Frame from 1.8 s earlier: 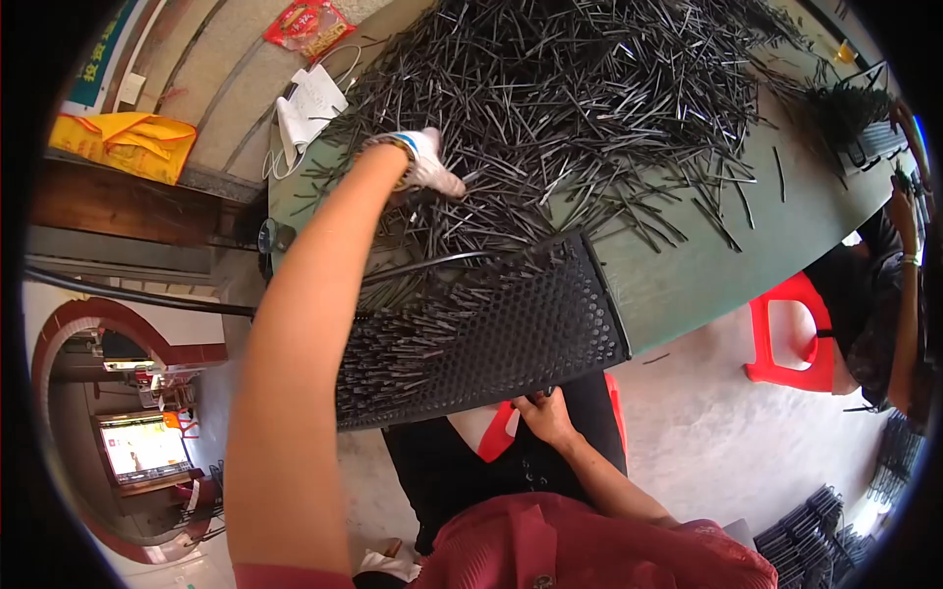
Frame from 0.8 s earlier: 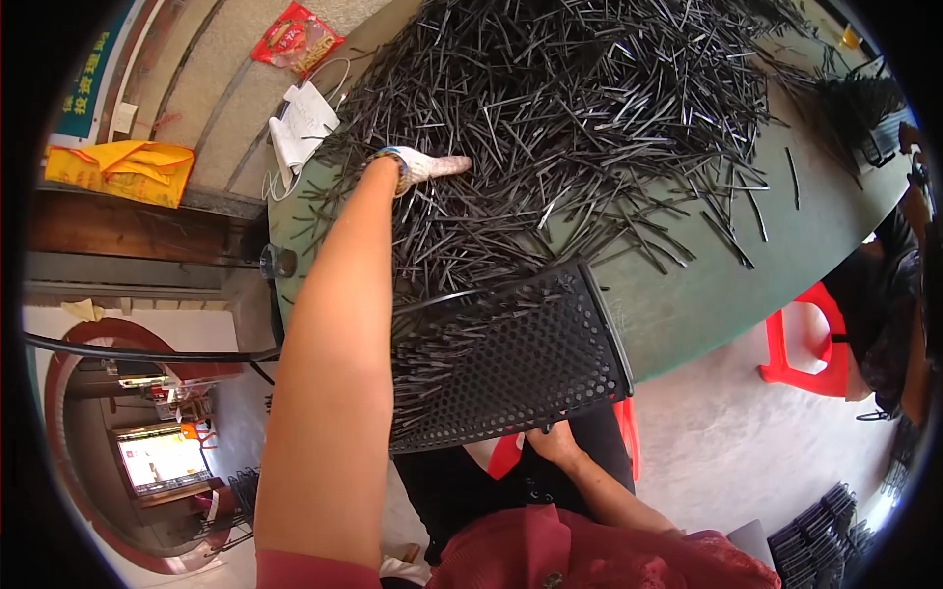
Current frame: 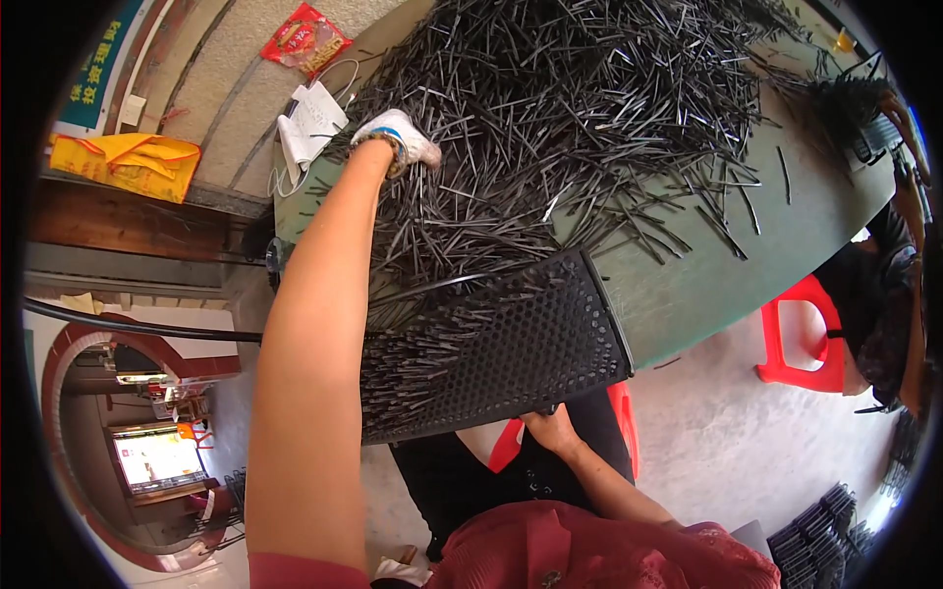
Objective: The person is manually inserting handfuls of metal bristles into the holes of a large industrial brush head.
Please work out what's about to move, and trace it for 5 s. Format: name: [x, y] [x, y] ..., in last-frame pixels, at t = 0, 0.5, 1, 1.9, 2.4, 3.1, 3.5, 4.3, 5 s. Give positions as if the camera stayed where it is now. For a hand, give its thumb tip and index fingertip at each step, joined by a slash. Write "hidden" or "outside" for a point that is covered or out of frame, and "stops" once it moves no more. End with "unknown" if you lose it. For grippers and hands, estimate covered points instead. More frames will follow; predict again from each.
bundle of dark metal bristles: hidden hidden hidden [476, 92] [517, 71] [451, 79] [489, 53] [540, 122] [484, 148]
left hand: [438, 162]/[401, 149] [436, 164]/[386, 161] [454, 202]/[428, 188] [522, 116]/[503, 106] [557, 93]/[521, 87] [449, 45]/[461, 56] [511, 11]/[528, 25] [564, 90]/[579, 98] [499, 150]/[510, 165]
right hand: [519, 407]/[516, 405] [515, 407]/[511, 402] [513, 407]/[510, 395] [511, 407]/[503, 400] [521, 401]/[516, 396] [507, 450]/[502, 442] [636, 117]/[591, 112] [575, 24]/[496, 51] [467, 37]/[458, 57]

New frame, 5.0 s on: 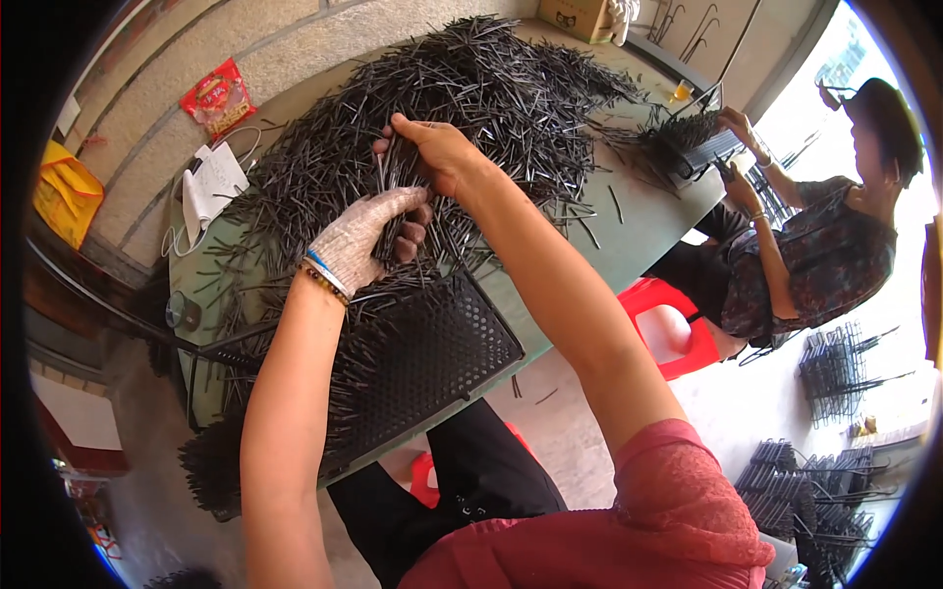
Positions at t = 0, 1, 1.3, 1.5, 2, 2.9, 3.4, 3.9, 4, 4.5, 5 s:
black perforated brush head: [368, 386] [368, 386] [368, 386] [368, 386] [368, 386] [368, 386] [328, 417] [340, 401] [332, 406] [312, 419] [312, 419]
bundle of dark metal bristles: [398, 194] [369, 205] [349, 217] [385, 222] [348, 255] [381, 442] [327, 503] [288, 494] [282, 496] [292, 518] [425, 449]
left hand: [415, 191]/[421, 203] [392, 193]/[401, 198] [356, 192]/[370, 196] [377, 180]/[400, 193] [356, 220]/[375, 232] [413, 445]/[399, 426] [347, 497]/[336, 489] [300, 485]/[299, 481] [290, 484]/[288, 481] [307, 501]/[306, 498] [442, 460]/[445, 444]
right hand: [393, 113]/[382, 128] [407, 108]/[402, 104] [417, 117]/[406, 119] [385, 162]/[378, 161] [377, 158]/[377, 149] [420, 394]/[406, 378] [414, 316]/[416, 304] [536, 258]/[518, 259] [530, 272]/[511, 277] [491, 281]/[494, 255] [387, 319]/[371, 286]

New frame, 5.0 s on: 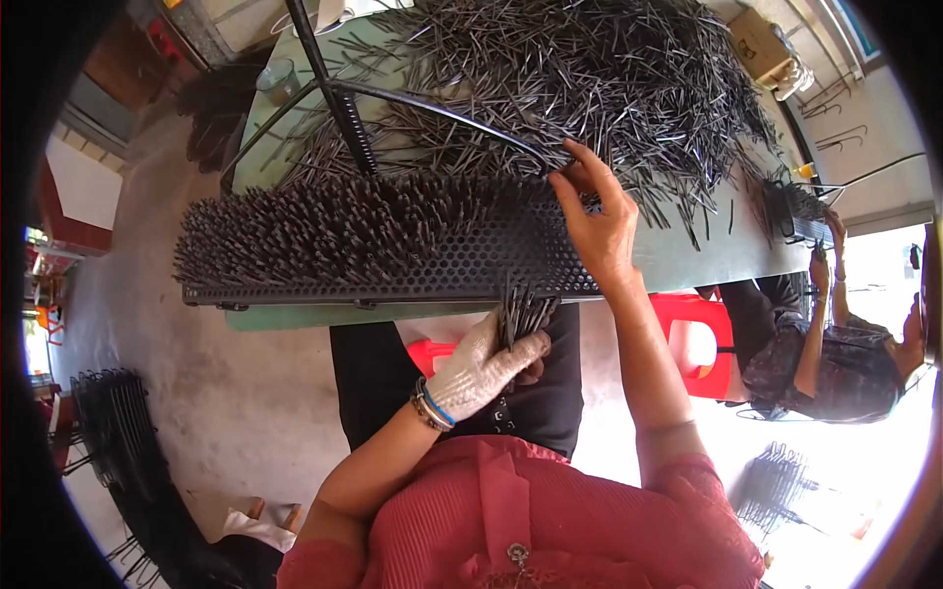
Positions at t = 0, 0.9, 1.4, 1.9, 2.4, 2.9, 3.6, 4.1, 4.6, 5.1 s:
bundle of dark metal bristles: [522, 324] [493, 335] [496, 339] [500, 341] [504, 342] [521, 345] [512, 323] [508, 320] [512, 321] [503, 313]
left hand: [542, 342]/[538, 329] [485, 313]/[506, 326] [480, 313]/[506, 329] [487, 317]/[514, 327] [487, 316]/[522, 313] [525, 329]/[541, 332] [525, 331]/[537, 327] [522, 329]/[533, 327] [531, 334]/[537, 329] [523, 326]/[529, 323]
right hand: [559, 180]/[571, 141] [553, 180]/[557, 166] [548, 179]/[555, 173] [554, 172]/[562, 171] [524, 257]/[527, 267] [596, 201]/[583, 200] [586, 174]/[583, 164] [567, 188]/[568, 170] [563, 191]/[567, 168] [560, 189]/[558, 167]

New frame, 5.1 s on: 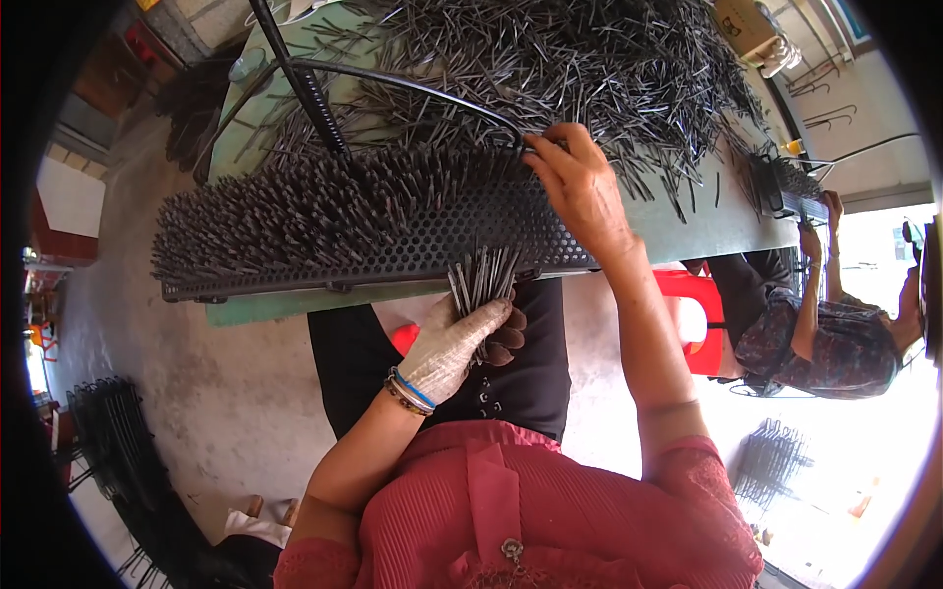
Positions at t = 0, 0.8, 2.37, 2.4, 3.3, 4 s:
left hand: [502, 303]/[510, 301] [513, 293]/[517, 288] [512, 306]/[516, 295] [512, 305]/[516, 294] [520, 300]/[530, 290] [517, 305]/[526, 296]
right hand: [535, 160]/[532, 137] [543, 232]/[532, 237] [562, 168]/[565, 149] [566, 166]/[569, 149] [614, 162]/[610, 153] [584, 168]/[585, 151]

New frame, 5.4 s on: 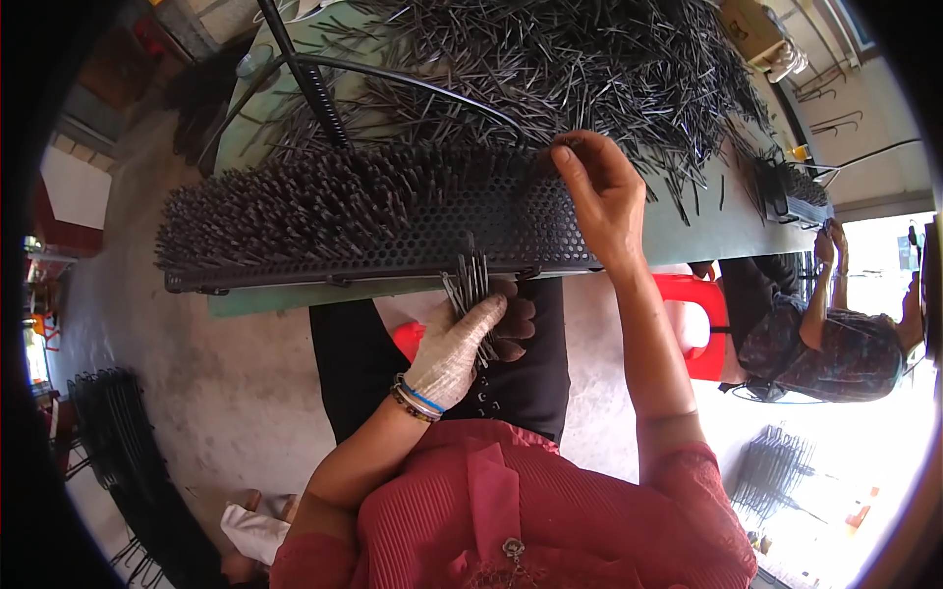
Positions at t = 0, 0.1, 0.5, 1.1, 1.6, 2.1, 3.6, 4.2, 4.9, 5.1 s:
bundle of dark metal bristles: [471, 294] [475, 296] [476, 295] [478, 296] [479, 297] [483, 297] [495, 290] stops
right hand: [558, 154]/[559, 141] [547, 149]/[550, 134] [541, 151]/[542, 133] [533, 161]/[532, 142] [525, 171]/[522, 150] [517, 172]/[512, 156] [587, 143]/[585, 134] [549, 161]/[556, 147] [524, 244]/[521, 244] [577, 196]/[567, 193]

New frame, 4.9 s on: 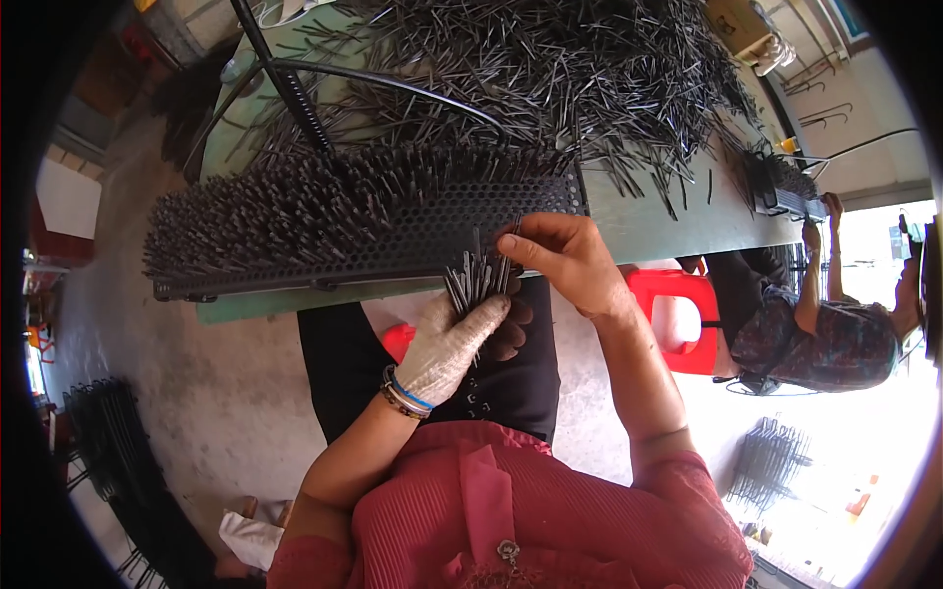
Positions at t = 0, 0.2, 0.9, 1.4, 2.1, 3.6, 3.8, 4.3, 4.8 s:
right hand: [506, 242]/[504, 243] [559, 193]/[549, 190] [558, 159]/[563, 144] [544, 164]/[550, 148] [548, 167]/[549, 145] [607, 150]/[608, 138] [603, 153]/[602, 140] [587, 164]/[591, 147] [569, 171]/[571, 150]

